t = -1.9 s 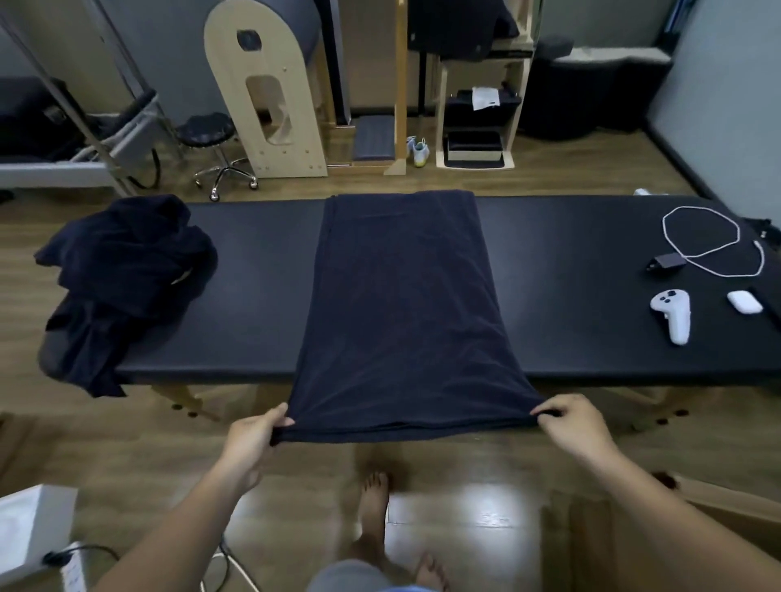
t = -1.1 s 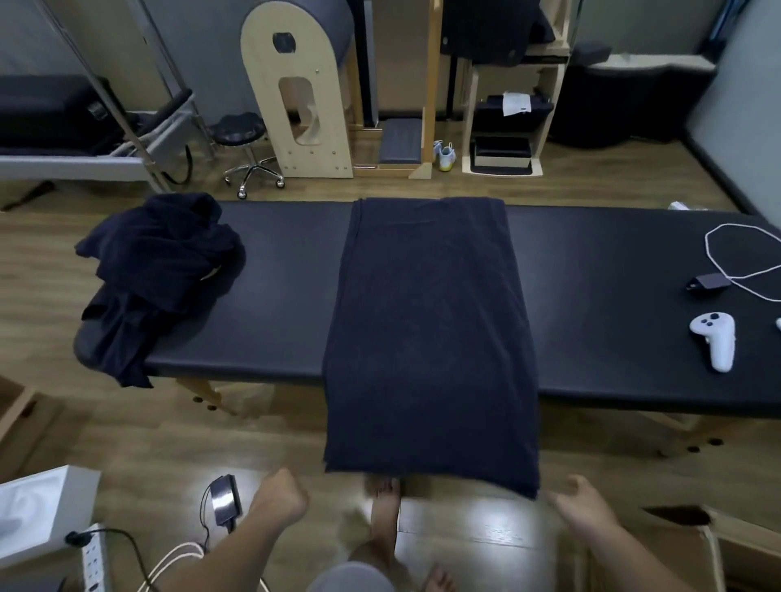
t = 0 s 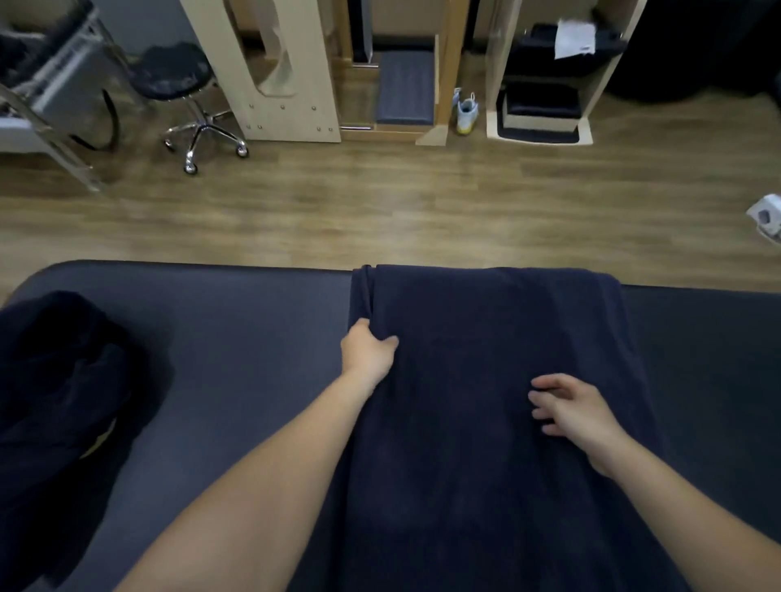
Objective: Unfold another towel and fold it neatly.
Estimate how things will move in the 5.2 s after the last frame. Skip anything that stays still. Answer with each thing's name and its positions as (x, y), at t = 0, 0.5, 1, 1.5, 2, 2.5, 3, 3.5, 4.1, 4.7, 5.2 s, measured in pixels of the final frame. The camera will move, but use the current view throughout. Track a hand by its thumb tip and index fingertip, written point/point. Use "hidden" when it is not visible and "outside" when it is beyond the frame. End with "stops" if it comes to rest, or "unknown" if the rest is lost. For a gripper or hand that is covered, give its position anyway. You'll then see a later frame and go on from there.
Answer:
navy blue towel: (494, 446) (490, 429) (475, 421) (468, 419) (469, 414) (471, 465) (471, 465) (471, 465) (477, 474) (474, 512) (516, 581)
left hand: (391, 338)/(384, 332) (364, 288)/(366, 293) (373, 246)/(369, 247) (341, 261)/(348, 267) (355, 261)/(350, 255) (442, 274)/(429, 268) (423, 342)/(410, 303) (422, 583)/(404, 521) outside outside outside
right hand: (532, 393)/(530, 385) (498, 355)/(496, 346) (514, 342)/(511, 336) (591, 266)/(598, 285) (584, 270)/(594, 279) (524, 274)/(525, 272) (546, 368)/(559, 338) (653, 512)/(671, 482) outside outside outside

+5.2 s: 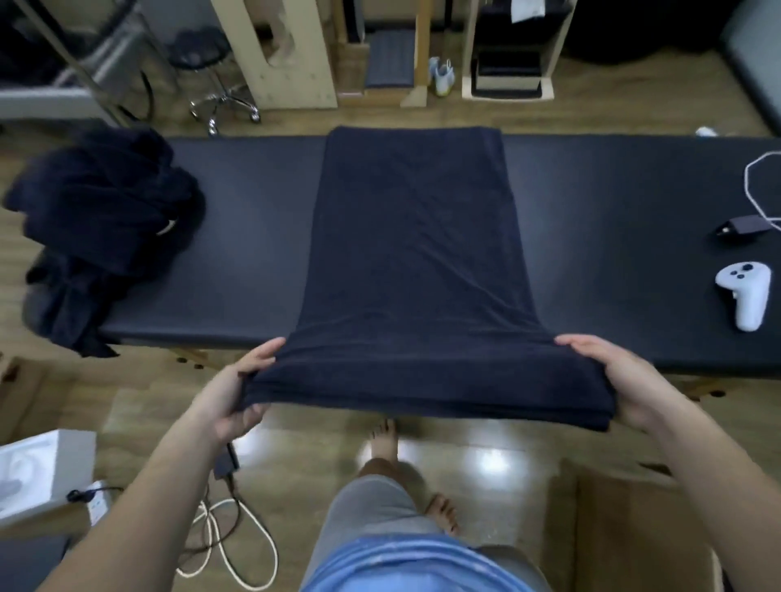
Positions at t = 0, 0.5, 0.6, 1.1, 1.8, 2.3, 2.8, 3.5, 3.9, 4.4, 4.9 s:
navy blue towel: (421, 281) (414, 238) (417, 238) (420, 239) (415, 240) (414, 239) (415, 241) (421, 225) (418, 236) (419, 232) (430, 243)
left hand: (281, 361)/(286, 338) (296, 251)/(294, 258) (307, 232)/(311, 239) (313, 249)/(321, 248) (317, 300)/(318, 310) (321, 301)/(317, 308) (312, 330)/(316, 328) (305, 262)/(303, 260) (335, 271)/(331, 278) (328, 263)/(330, 274) (329, 288)/(337, 302)
right hand: (570, 349)/(556, 341) (531, 250)/(527, 261) (524, 238)/(518, 253) (509, 238)/(515, 256) (516, 297)/(521, 304) (512, 310)/(522, 314) (525, 312)/(544, 299) (559, 219)/(532, 234) (499, 260)/(504, 249) (499, 244)/(508, 259) (519, 283)/(530, 291)

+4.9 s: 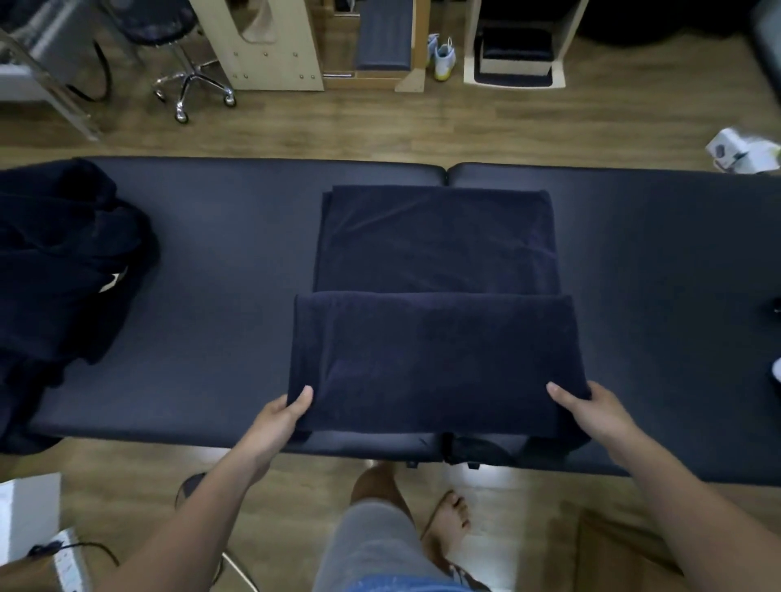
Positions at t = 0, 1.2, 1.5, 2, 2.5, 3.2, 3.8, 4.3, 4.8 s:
navy blue towel: (437, 317) (486, 354) (468, 305) (457, 299) (467, 294) stops
left hand: (312, 388)/(323, 400) (318, 309)/(325, 315) (346, 244)/(338, 263) (335, 260)/(332, 289) (474, 322)/(471, 292) (469, 327)/(452, 284) (417, 340)/(419, 306) (421, 288)/(420, 251) (422, 291)/(421, 260)
right hand: (547, 384)/(557, 384) (671, 308)/(651, 342) (580, 289)/(579, 285) (581, 282)/(584, 297) (483, 276)/(488, 253) (514, 271)/(524, 246) (518, 277)/(533, 253) (519, 280)/(535, 257) (433, 311)/(429, 284)

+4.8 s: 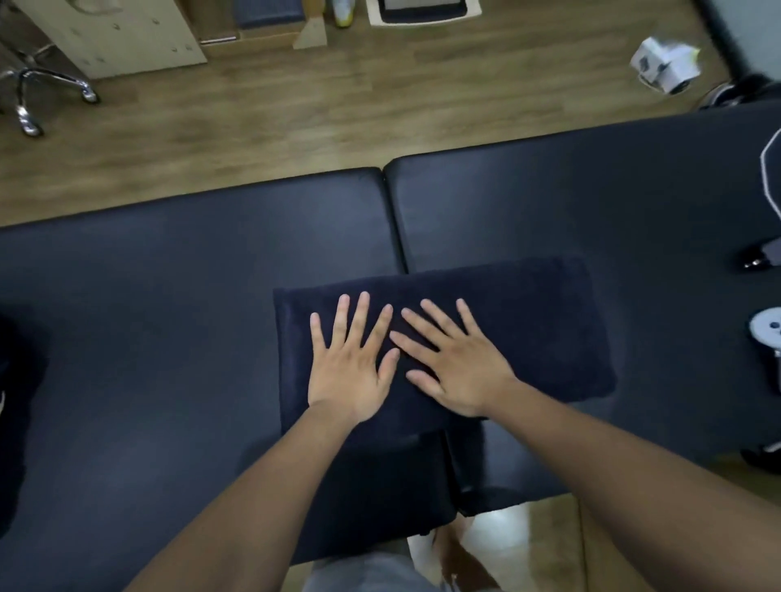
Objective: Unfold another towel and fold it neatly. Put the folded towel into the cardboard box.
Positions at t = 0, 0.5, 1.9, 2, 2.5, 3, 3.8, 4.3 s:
navy blue towel: (445, 348) (434, 345) outside outside outside outside outside outside
left hand: (391, 347)/(380, 304) (362, 337)/(336, 297) (575, 530)/(558, 495) (665, 585)/(649, 549) outside outside (753, 577)/(727, 541) (711, 536)/(699, 518)
right hand: (411, 371)/(397, 332) (571, 320)/(597, 300) outside outside outside outside outside outside

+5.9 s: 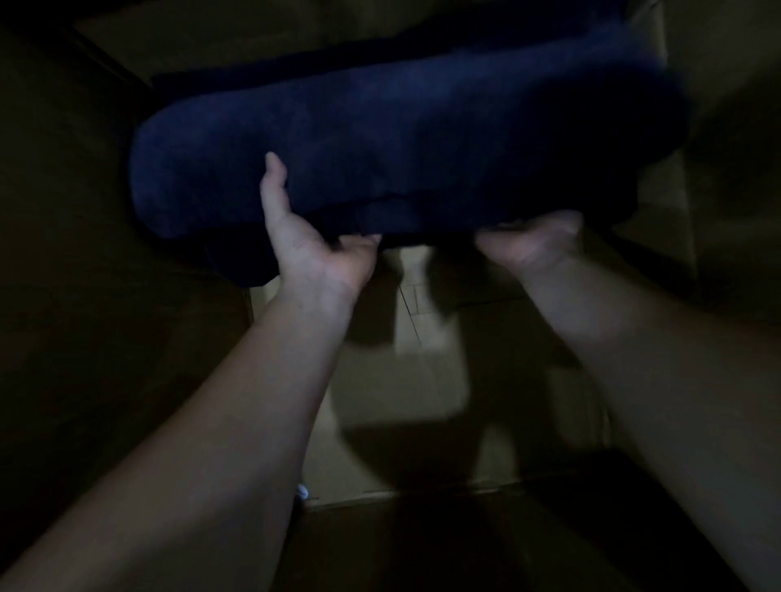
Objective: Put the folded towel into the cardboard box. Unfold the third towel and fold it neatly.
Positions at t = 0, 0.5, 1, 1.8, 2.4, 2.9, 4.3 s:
navy blue towel: (403, 140) (410, 169) (417, 195) (417, 195) (417, 195) hidden hidden

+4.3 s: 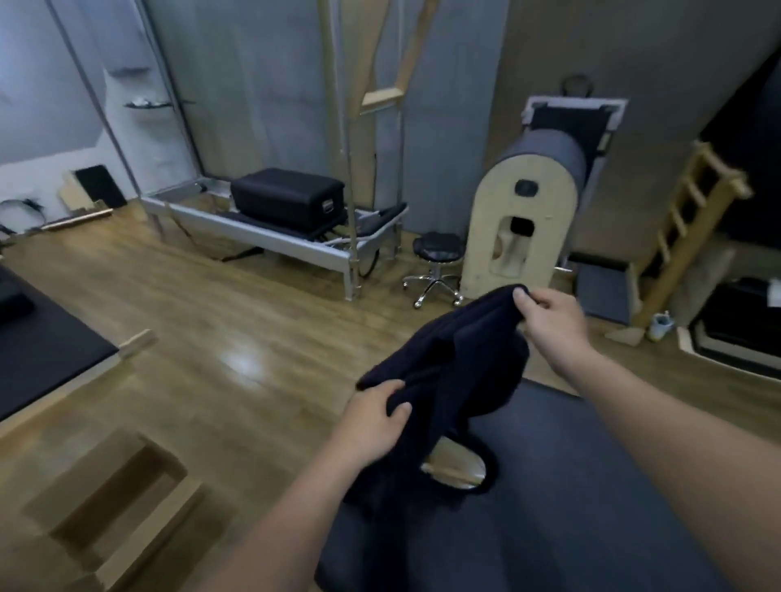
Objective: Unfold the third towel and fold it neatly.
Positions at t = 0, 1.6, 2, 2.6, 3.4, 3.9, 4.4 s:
navy blue towel: (445, 378) hidden outside outside outside outside outside
left hand: (407, 403)/(401, 380) outside unknown

